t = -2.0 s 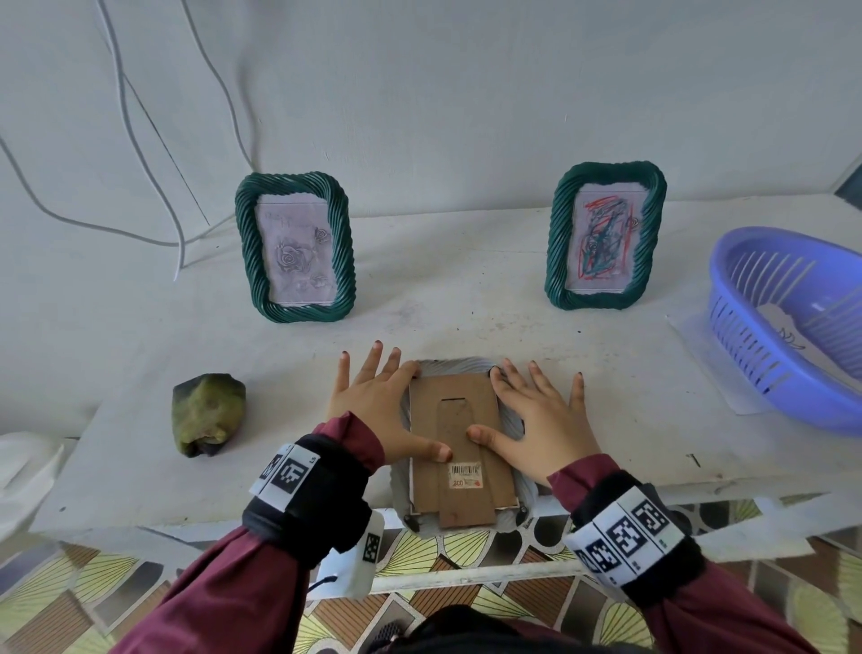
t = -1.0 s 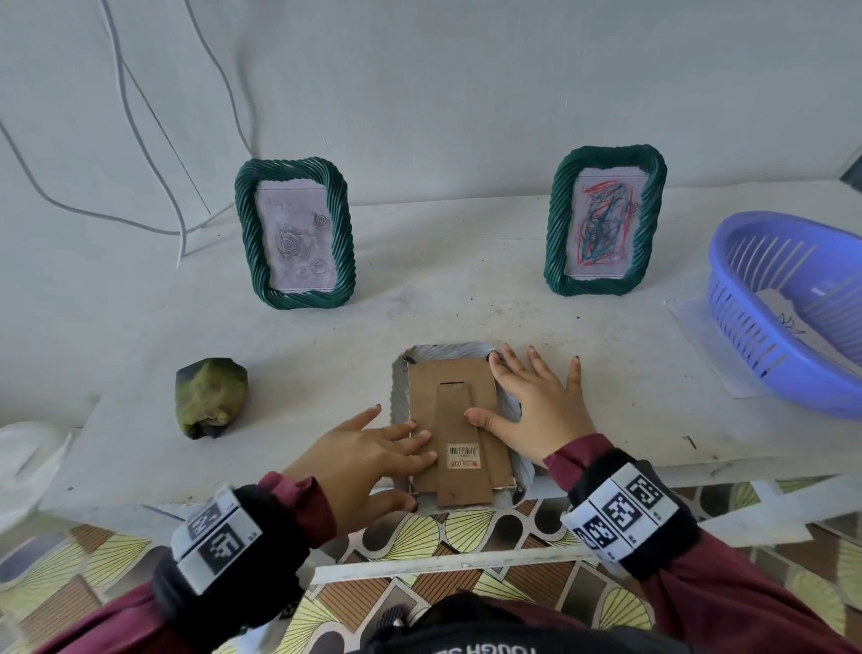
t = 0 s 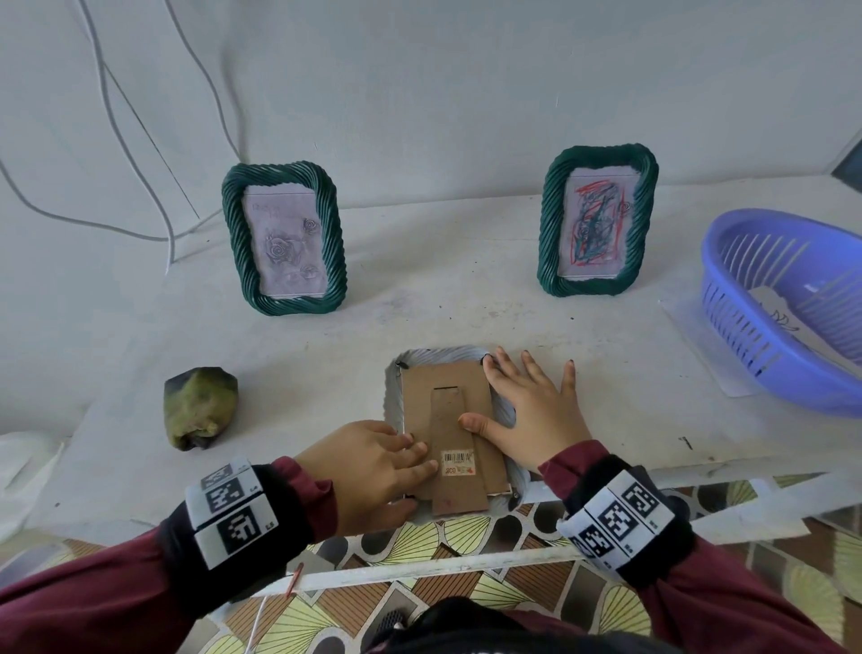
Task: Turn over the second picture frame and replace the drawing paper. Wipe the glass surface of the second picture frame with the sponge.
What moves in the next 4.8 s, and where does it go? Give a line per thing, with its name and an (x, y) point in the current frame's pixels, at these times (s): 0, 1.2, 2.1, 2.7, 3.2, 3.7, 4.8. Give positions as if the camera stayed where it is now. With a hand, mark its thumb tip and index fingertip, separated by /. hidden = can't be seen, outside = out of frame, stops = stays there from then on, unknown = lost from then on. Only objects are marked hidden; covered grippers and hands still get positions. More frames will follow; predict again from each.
gray rope-edged picture frame: (454, 432) (452, 433) (453, 431) (430, 412) (406, 394) (423, 415) (411, 418)
yellow-green sponge: (201, 407) (201, 407) (201, 407) (201, 407) (201, 407) (201, 407) (326, 404)
left hand: (415, 511)/(427, 483) (419, 530)/(429, 458) (428, 497)/(427, 438) (500, 416)/(435, 333) (356, 385)/(366, 363) (367, 425)/(357, 399) (315, 415)/(314, 373)
right hand: (462, 414)/(480, 350) (502, 496)/(480, 453) (496, 476)/(507, 394) (552, 372)/(503, 340) (459, 451)/(472, 370) (434, 494)/(477, 376) (356, 469)/(365, 384)

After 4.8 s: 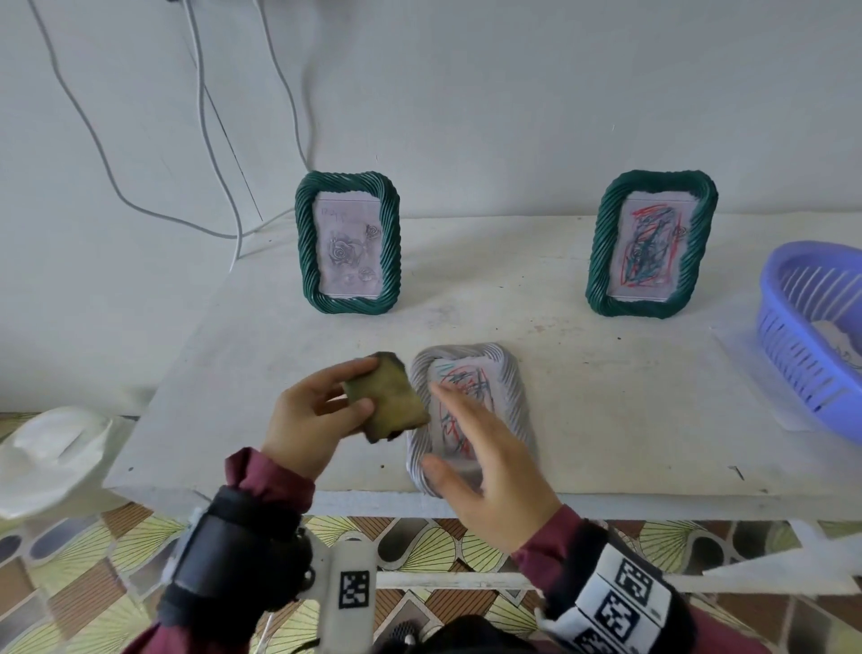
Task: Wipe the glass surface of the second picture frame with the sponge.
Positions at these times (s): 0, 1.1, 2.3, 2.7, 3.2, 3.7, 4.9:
yellow-green sponge: (387, 396) (469, 396) (473, 390) (451, 436) (462, 411) (464, 387) (467, 424)
left hand: (372, 408)/(376, 367) (456, 496)/(418, 383) (462, 492)/(418, 382) (456, 484)/(416, 380) (457, 485)/(418, 381) (458, 487)/(420, 382) (461, 491)/(421, 382)
right hand: (416, 458)/(425, 380) (470, 415)/(460, 379) (477, 399)/(460, 388) (458, 460)/(440, 445) (464, 420)/(451, 410) (465, 397)/(456, 384) (473, 429)/(455, 418)

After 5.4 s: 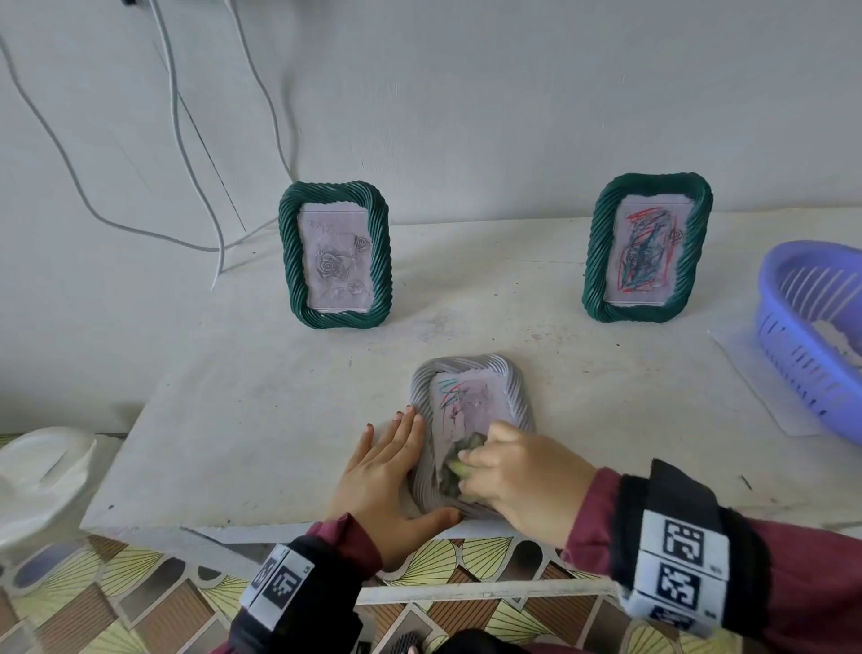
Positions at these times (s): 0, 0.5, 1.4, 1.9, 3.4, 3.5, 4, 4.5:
yellow-green sponge: (462, 468) (454, 454) (476, 384) (485, 409) (456, 406) (444, 386) (451, 389) (458, 406)
right hand: (489, 510)/(474, 509) (485, 510)/(477, 503) (476, 387)/(465, 373) (492, 426)/(476, 409) (466, 413)/(447, 403) (453, 393)/(439, 383) (459, 393)/(449, 387) (465, 409)/(450, 403)

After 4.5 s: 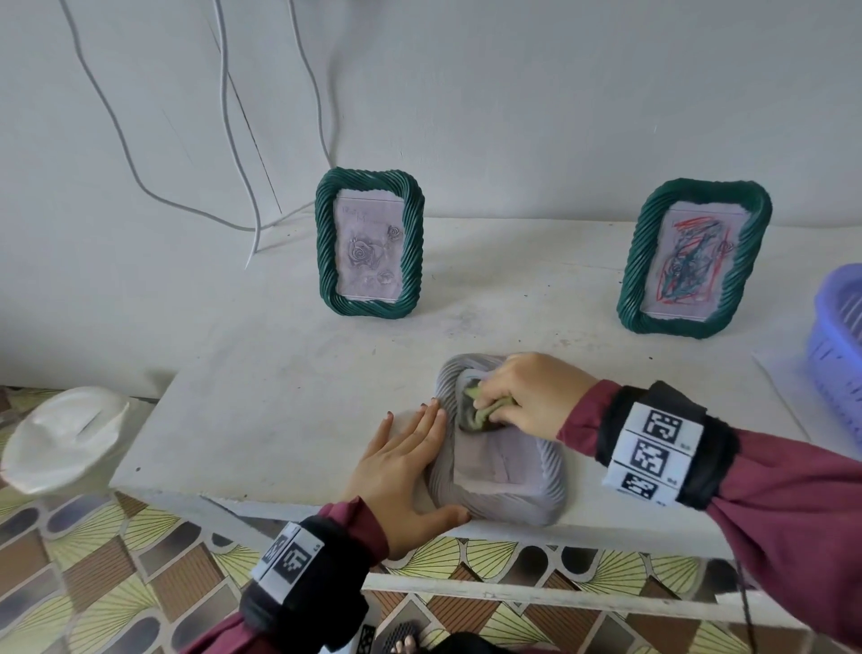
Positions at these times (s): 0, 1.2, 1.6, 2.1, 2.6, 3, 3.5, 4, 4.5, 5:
yellow-green sponge: (480, 406) (467, 393) (486, 452) (462, 373) (470, 424) (475, 373) (478, 381) (483, 407) (466, 416) (507, 432)
right hand: (486, 410)/(471, 402) (466, 407)/(455, 396) (487, 465)/(470, 453) (462, 384)/(446, 367) (466, 439)/(450, 422) (474, 386)/(458, 365) (482, 387)/(474, 382) (490, 407)/(475, 403) (464, 427)/(453, 419) (512, 439)/(492, 427)

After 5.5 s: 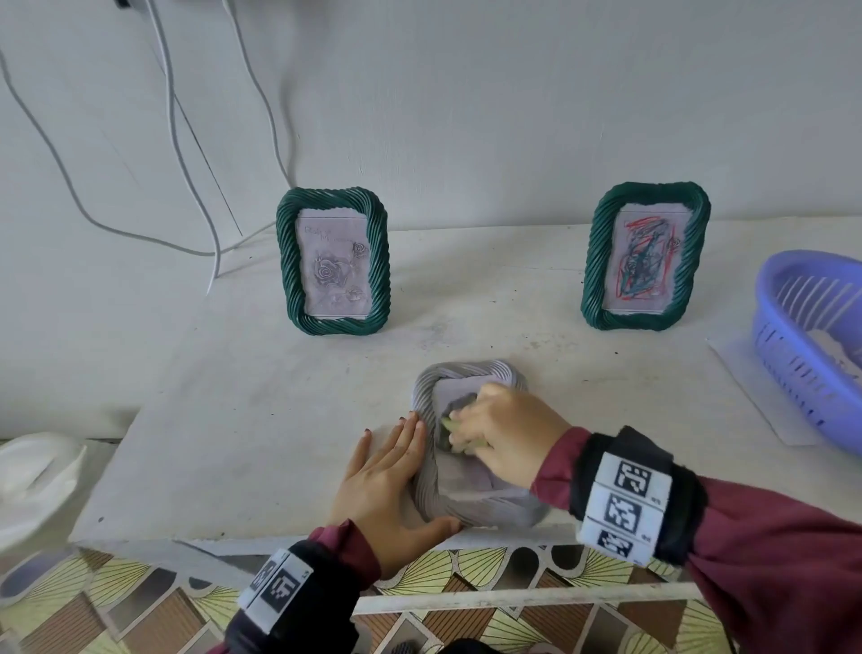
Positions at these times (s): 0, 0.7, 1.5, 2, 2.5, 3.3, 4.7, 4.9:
yellow-green sponge: (458, 425) (452, 393) (481, 466) (450, 423) (481, 482) (450, 435) (267, 414) (267, 414)
left hand: (460, 521)/(420, 405) (460, 523)/(424, 408) (461, 522)/(420, 409) (462, 522)/(423, 409) (463, 523)/(422, 408) (476, 466)/(428, 407) (476, 526)/(417, 403) (473, 525)/(420, 406)
right hand: (462, 441)/(443, 435) (454, 396)/(442, 393) (488, 475)/(466, 470) (452, 438)/(439, 431) (476, 475)/(447, 453) (459, 442)/(479, 392) (519, 450)/(530, 400) (531, 443)/(552, 398)

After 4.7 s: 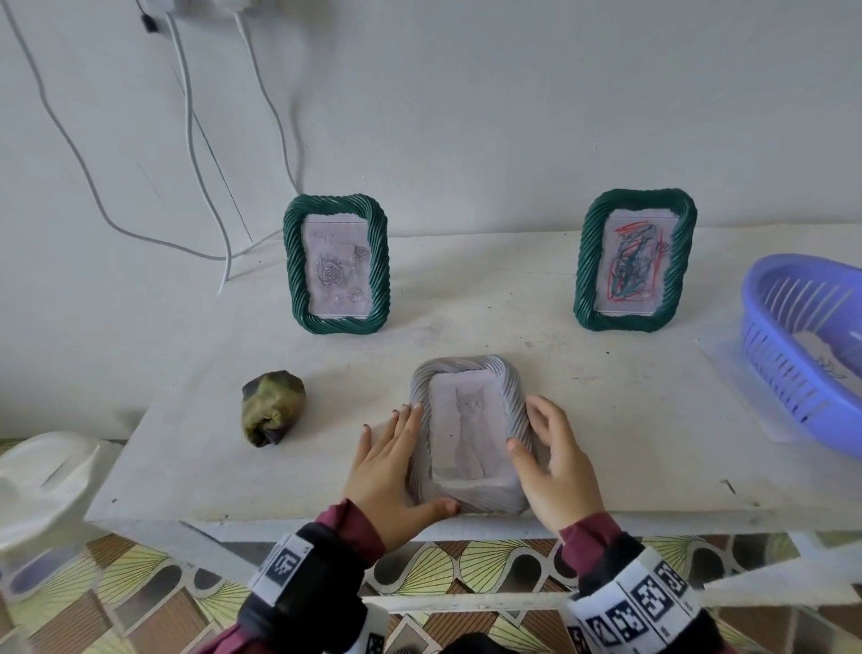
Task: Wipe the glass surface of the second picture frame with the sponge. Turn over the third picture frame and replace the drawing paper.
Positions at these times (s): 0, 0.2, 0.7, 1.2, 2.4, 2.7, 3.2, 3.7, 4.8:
gray rope-edged picture frame: (470, 434) (475, 431) (484, 430) (533, 440) (499, 265) (487, 241) (487, 247) (489, 256) (490, 256)
left hand: (464, 510)/(411, 396) (461, 510)/(413, 398) (427, 439)/(412, 376) (474, 449)/(459, 366) (440, 291)/(438, 213) (434, 266)/(440, 194) (436, 271)/(432, 204) (435, 277)/(437, 209) (591, 291)/(575, 228)
right hand: (508, 441)/(520, 394) (519, 435)/(540, 392) (532, 444)/(556, 381) (581, 447)/(596, 372) (553, 221)/(532, 186) (537, 206)/(520, 172) (531, 224)/(517, 181) (525, 249)/(527, 179) (661, 257)/(694, 211)

